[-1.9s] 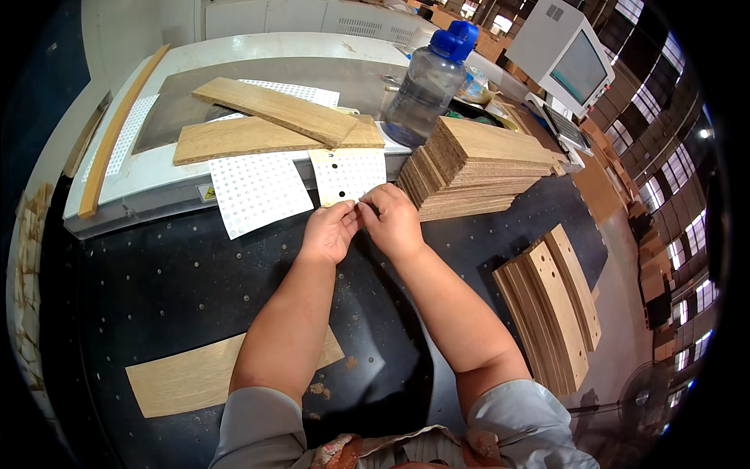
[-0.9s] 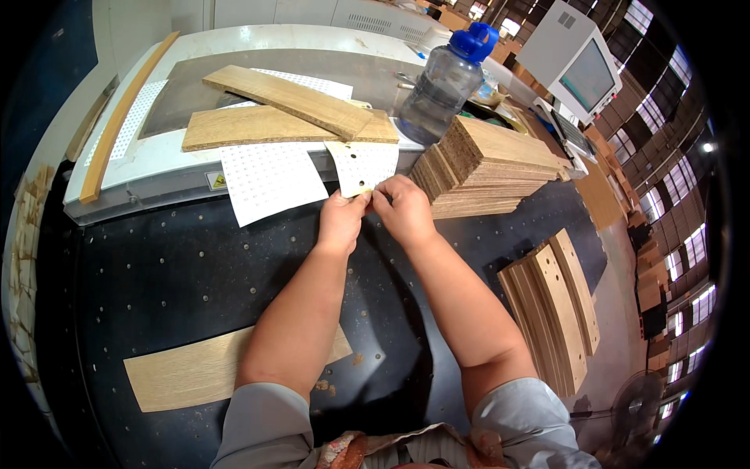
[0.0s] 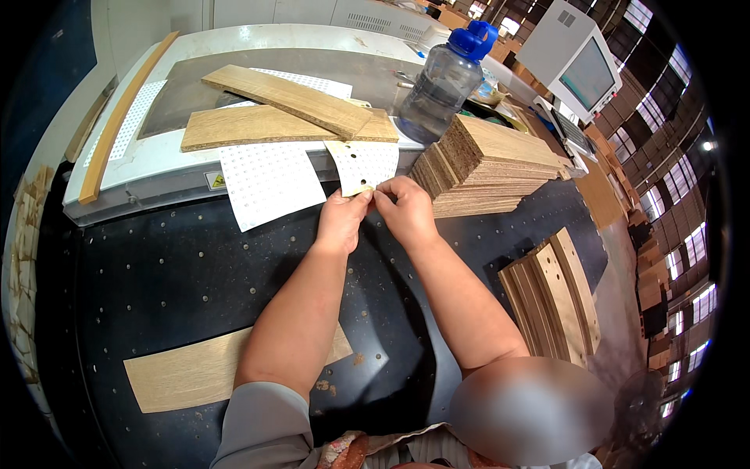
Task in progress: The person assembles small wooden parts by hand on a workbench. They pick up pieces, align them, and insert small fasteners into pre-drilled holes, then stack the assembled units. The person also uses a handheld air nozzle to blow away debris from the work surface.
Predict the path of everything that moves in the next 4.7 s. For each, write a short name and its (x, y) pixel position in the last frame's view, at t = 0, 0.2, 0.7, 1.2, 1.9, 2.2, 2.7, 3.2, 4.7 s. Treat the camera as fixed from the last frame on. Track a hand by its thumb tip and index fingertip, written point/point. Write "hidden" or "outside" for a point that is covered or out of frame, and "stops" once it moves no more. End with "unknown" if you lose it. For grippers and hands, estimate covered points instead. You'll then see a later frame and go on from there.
small round sticker: hidden (375, 190) (404, 203) (585, 395) (584, 344) (587, 342) (589, 342) hidden hidden
left hand: (369, 189)/(370, 178) (370, 188)/(370, 177) (370, 195)/(370, 188) (471, 259)/(466, 263) (558, 302)/(568, 282) (556, 299)/(569, 282) (557, 298)/(570, 282) (558, 298)/(571, 282) (291, 213)/(288, 205)
right hand: (378, 194)/(381, 192) (378, 192)/(381, 191) (412, 207)/(407, 207) (581, 398)/(581, 397) (581, 347)/(582, 346) (584, 344)/(586, 345) (581, 347)/(588, 345) (572, 349)/(588, 341) (350, 297)/(361, 304)

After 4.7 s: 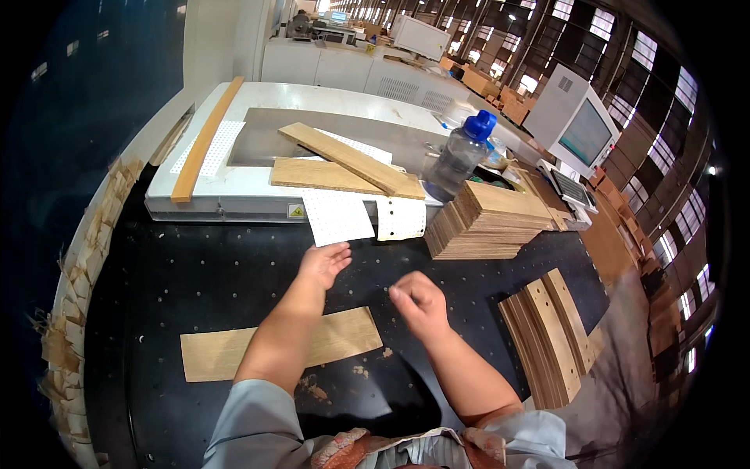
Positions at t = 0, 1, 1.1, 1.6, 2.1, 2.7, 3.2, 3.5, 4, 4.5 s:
left hand: (345, 246)/(342, 240) (351, 232)/(360, 223) (347, 232)/(352, 226) (350, 239)/(351, 231) (355, 237)/(357, 229) (356, 236)/(357, 228) (357, 235)/(357, 225) (357, 236)/(360, 227) (357, 235)/(358, 225) (359, 238)/(361, 232)
right hand: (392, 294)/(399, 300) (368, 240)/(358, 221) (368, 248)/(360, 232) (360, 243)/(363, 237) (363, 239)/(365, 236) (363, 238)/(366, 236) (364, 235)/(366, 233) (368, 232)/(368, 233) (364, 235)/(366, 233) (383, 235)/(381, 236)

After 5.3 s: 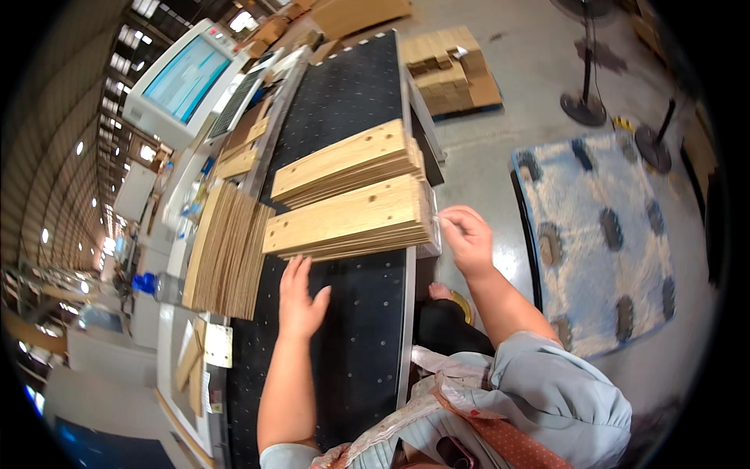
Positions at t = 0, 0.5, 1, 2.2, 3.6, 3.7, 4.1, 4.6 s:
small round sticker: (437, 216) (421, 198) (415, 204) hidden hidden hidden hidden hidden
left hand: (323, 291)/(305, 263) (372, 267)/(345, 220) (370, 271)/(346, 222) (367, 272)/(344, 220) (320, 442)/(282, 427) (325, 455)/(285, 441) (312, 468)/(279, 450) (311, 465)/(277, 448)
right hand: (440, 224)/(438, 220) (423, 210)/(427, 204) (417, 218)/(420, 206) (422, 234)/(414, 198) (380, 397)/(365, 394) (378, 409)/(365, 409) (372, 411)/(363, 412) (378, 403)/(372, 405)

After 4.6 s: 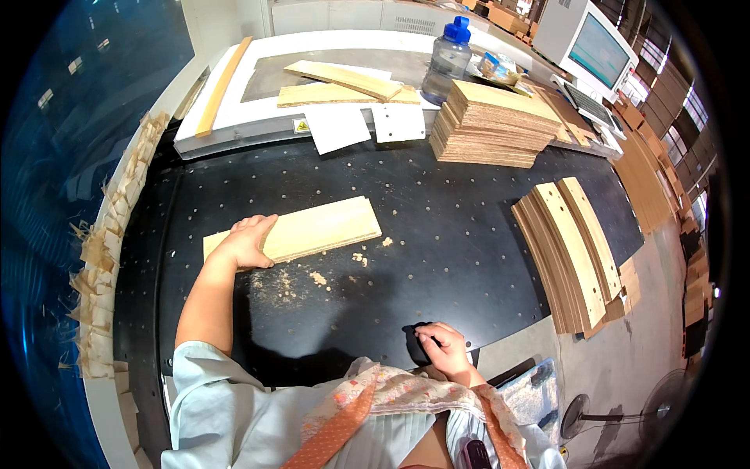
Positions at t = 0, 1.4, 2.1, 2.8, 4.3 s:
pair of plain wooden boards: (293, 234) (282, 315) (341, 268) (502, 226) (437, 247)
yellow air nozzle: hidden (212, 397) (238, 386) (349, 383) (180, 402)
left hand: (268, 265)/(276, 215) (313, 399)/(320, 388) (246, 381)/(240, 383) (337, 394)/(336, 381) (195, 413)/(188, 416)
right hand: (422, 336)/(418, 331) (316, 321)/(312, 299) (400, 295)/(402, 274) (521, 269)/(533, 253) (469, 277)/(478, 258)

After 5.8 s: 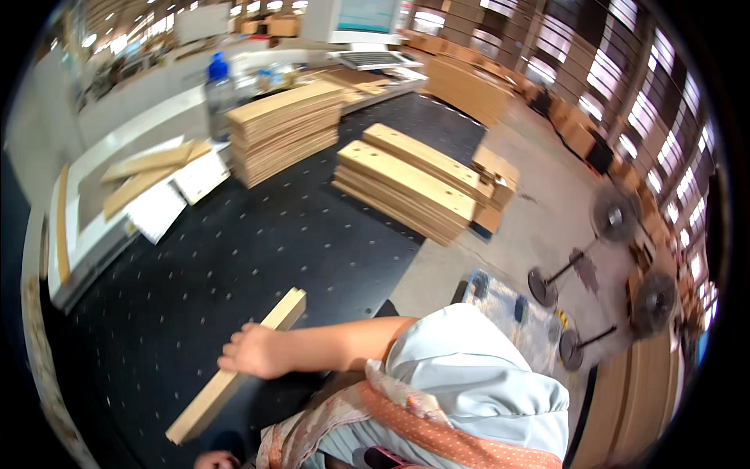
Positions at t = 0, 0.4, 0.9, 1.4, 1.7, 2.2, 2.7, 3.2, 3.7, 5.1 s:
pair of plain wooden boards: (240, 363) (246, 351) (254, 301) (245, 308) (223, 319) (220, 329) (216, 331) (215, 330) (187, 305) (215, 337)
left hand: (237, 452)/(224, 435) (225, 382)/(201, 355) (216, 351)/(196, 324) (222, 369)/(203, 324) (210, 363)/(190, 323) (211, 366)/(193, 323) (209, 366)/(192, 323) (210, 363)/(190, 322) (168, 351)/(158, 323) (220, 365)/(201, 329)
right hand: (247, 371)/(233, 362) (251, 340)/(245, 330) (320, 311)/(318, 299) (336, 305)/(335, 295) (341, 304)/(340, 295) (344, 306)/(346, 299) (343, 304)/(344, 298) (342, 304)/(342, 297) (330, 301)/(331, 295) (352, 303)/(350, 295)

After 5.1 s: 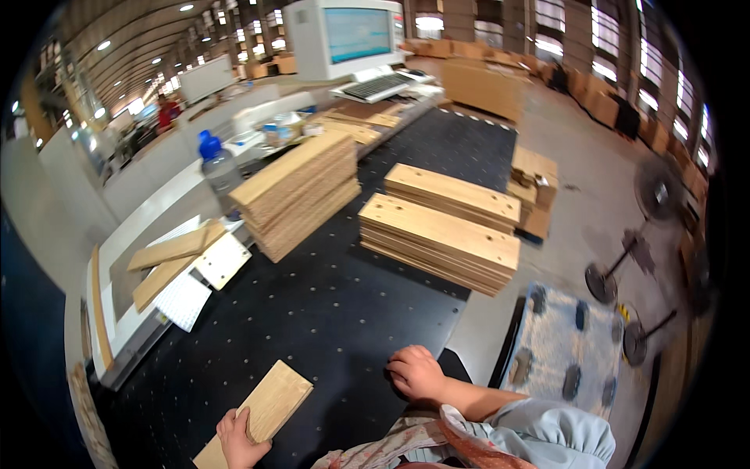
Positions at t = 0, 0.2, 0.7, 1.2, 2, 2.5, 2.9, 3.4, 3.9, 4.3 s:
pair of drilled wooden boards: hidden hidden hidden hidden (184, 327) (184, 327) (184, 327) (190, 335) (221, 339) (233, 383)
left hand: (266, 438)/(245, 408) (273, 443)/(251, 411) (275, 439)/(253, 409) (276, 435)/(255, 404) (277, 438)/(254, 407) (256, 421)/(224, 388) (165, 364)/(149, 366) (194, 370)/(165, 347) (205, 393)/(186, 358) (217, 440)/(192, 403)
right hand: (395, 375)/(392, 368) (399, 373)/(394, 367) (398, 370)/(395, 365) (400, 366)/(398, 362) (401, 368)/(399, 364) (406, 368)/(403, 364) (412, 365)/(408, 358) (417, 368)/(413, 360) (409, 371)/(406, 364) (409, 369)/(404, 363)

